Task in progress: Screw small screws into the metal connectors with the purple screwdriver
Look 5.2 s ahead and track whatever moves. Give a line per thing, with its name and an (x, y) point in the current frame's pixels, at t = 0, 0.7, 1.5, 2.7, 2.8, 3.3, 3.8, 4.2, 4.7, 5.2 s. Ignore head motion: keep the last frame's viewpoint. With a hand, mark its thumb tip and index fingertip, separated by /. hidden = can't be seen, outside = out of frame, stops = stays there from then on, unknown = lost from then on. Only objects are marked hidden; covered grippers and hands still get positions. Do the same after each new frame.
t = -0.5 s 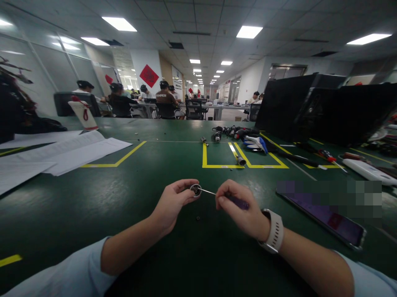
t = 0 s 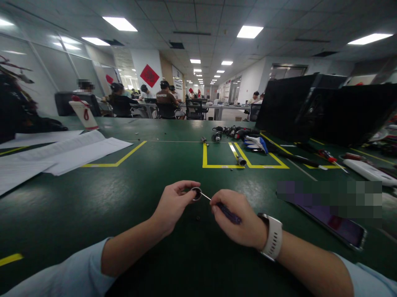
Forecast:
purple screwdriver: (221, 207) (218, 212) (219, 213) (224, 208) (225, 206) (225, 205) (226, 202) (228, 198) (226, 199) (226, 203)
right hand: (217, 210)/(211, 211) (212, 214)/(208, 216) (214, 214)/(210, 218) (219, 213)/(219, 219) (221, 211)/(222, 215) (220, 209)/(223, 211) (224, 199)/(226, 202) (222, 200)/(224, 201) (212, 197)/(218, 204) (216, 202)/(216, 208)

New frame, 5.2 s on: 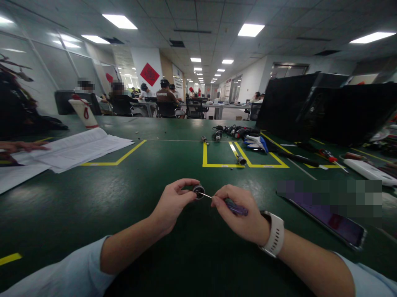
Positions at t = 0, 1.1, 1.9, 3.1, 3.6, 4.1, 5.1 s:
purple screwdriver: (226, 202) (218, 217) (210, 207) (222, 205) (221, 195) (224, 202) (221, 195)
round metal connector: (198, 192) (196, 194) (171, 157) (196, 193) (197, 197) stops
left hand: (199, 194)/(199, 183) (199, 190)/(201, 183) (177, 160)/(174, 151) (205, 197)/(200, 196) (206, 198)/(201, 200) stops
right hand: (215, 201)/(216, 207) (208, 214)/(208, 219) (205, 210)/(198, 207) (213, 200)/(211, 210) (217, 185)/(214, 198) (212, 195)/(211, 210) (220, 184)/(216, 196)

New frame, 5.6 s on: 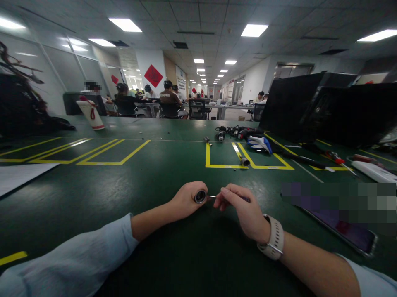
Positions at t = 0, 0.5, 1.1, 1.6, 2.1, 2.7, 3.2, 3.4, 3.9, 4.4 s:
purple screwdriver: (230, 198) (226, 204) (230, 200) (225, 196) (228, 197) (224, 195) (228, 200) (225, 204) (226, 204) (225, 211)
right hand: (221, 190)/(217, 203) (216, 198)/(214, 211) (220, 192)/(215, 204) (222, 185)/(218, 196) (220, 188)/(213, 201) (221, 185)/(213, 194) (221, 191)/(213, 201) (217, 199)/(211, 206) (216, 199)/(211, 208) (215, 204)/(211, 212)

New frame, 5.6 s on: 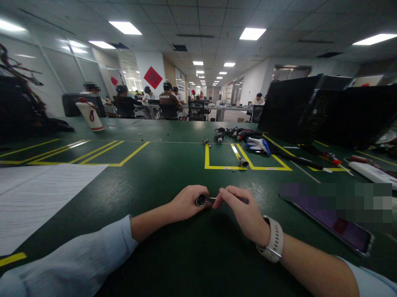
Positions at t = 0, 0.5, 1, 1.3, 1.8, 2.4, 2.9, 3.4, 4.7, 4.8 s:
purple screwdriver: (228, 199) (225, 210) (229, 200) (227, 207) (224, 198) (223, 197) (226, 193) (229, 190) (239, 164) (237, 165)
round metal connector: (200, 200) (200, 201) (200, 201) (201, 202) (200, 201) (200, 201) (198, 198) (198, 195) (222, 162) (221, 162)
round metal connector: (244, 163) (244, 163) (244, 163) (244, 163) (244, 163) (244, 163) (244, 163) (244, 163) (236, 164) (234, 164)
left hand: (210, 205)/(205, 205) (211, 205)/(205, 205) (211, 206)/(207, 206) (213, 210)/(206, 206) (214, 210)/(205, 206) (215, 211)/(206, 205) (212, 203)/(205, 202) (209, 195)/(207, 201) (223, 161)/(223, 157) (221, 162)/(220, 158)
right hand: (220, 189)/(215, 205) (215, 203)/(213, 216) (221, 191)/(214, 207) (215, 200)/(214, 214) (222, 184)/(218, 199) (223, 184)/(219, 198) (230, 180)/(231, 192) (233, 179)/(236, 190) (239, 167)/(232, 164) (239, 168)/(232, 165)

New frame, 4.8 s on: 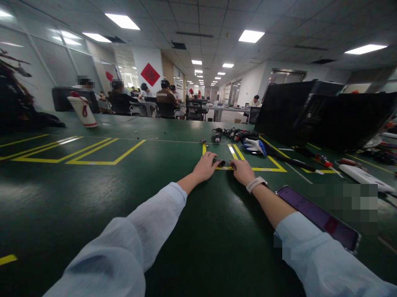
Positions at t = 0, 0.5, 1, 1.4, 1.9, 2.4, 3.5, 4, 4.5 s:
purple screwdriver: (235, 166) (234, 169) (234, 169) (236, 171) (216, 187) (202, 183) (220, 181) (228, 171) (227, 172)
round metal connector: (219, 163) (218, 162) (218, 162) (218, 162) (218, 162) (218, 162) (218, 162) (218, 163) (205, 161)
round metal connector: (232, 164) (231, 169) (231, 169) (233, 173) (210, 192) (196, 192) (200, 197) stops
left hand: (219, 162)/(218, 158) (215, 171)/(216, 167) (215, 172)/(215, 168) (215, 178)/(216, 174) (210, 214)/(214, 204) (198, 202)/(199, 195) (197, 204)/(207, 191) stops
right hand: (236, 168)/(230, 166) (233, 173)/(229, 169) (232, 172)/(229, 168) (235, 176)/(231, 173) (213, 193)/(209, 188) (194, 187)/(197, 183) (212, 184)/(214, 179) (225, 176)/(223, 172) (228, 173)/(222, 173)

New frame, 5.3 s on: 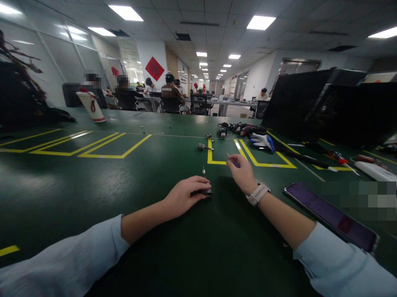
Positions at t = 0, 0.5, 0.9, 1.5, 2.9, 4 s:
purple screwdriver: (234, 161) (225, 180) (227, 181) (232, 183) (220, 186) (232, 188)
round metal connector: (203, 147) (206, 142) (210, 140) stops
round metal connector: (207, 191) (206, 189) (206, 187) (202, 179) (209, 191) (197, 175)
left hand: (203, 196)/(213, 187) (202, 194)/(210, 190) (202, 193)/(211, 189) (202, 185)/(204, 173) (205, 199)/(215, 193) (199, 178)/(199, 167)
right hand: (229, 161)/(228, 159) (219, 182)/(215, 180) (221, 183)/(217, 181) (230, 181)/(227, 190) (218, 194)/(212, 188) (225, 180)/(227, 194)

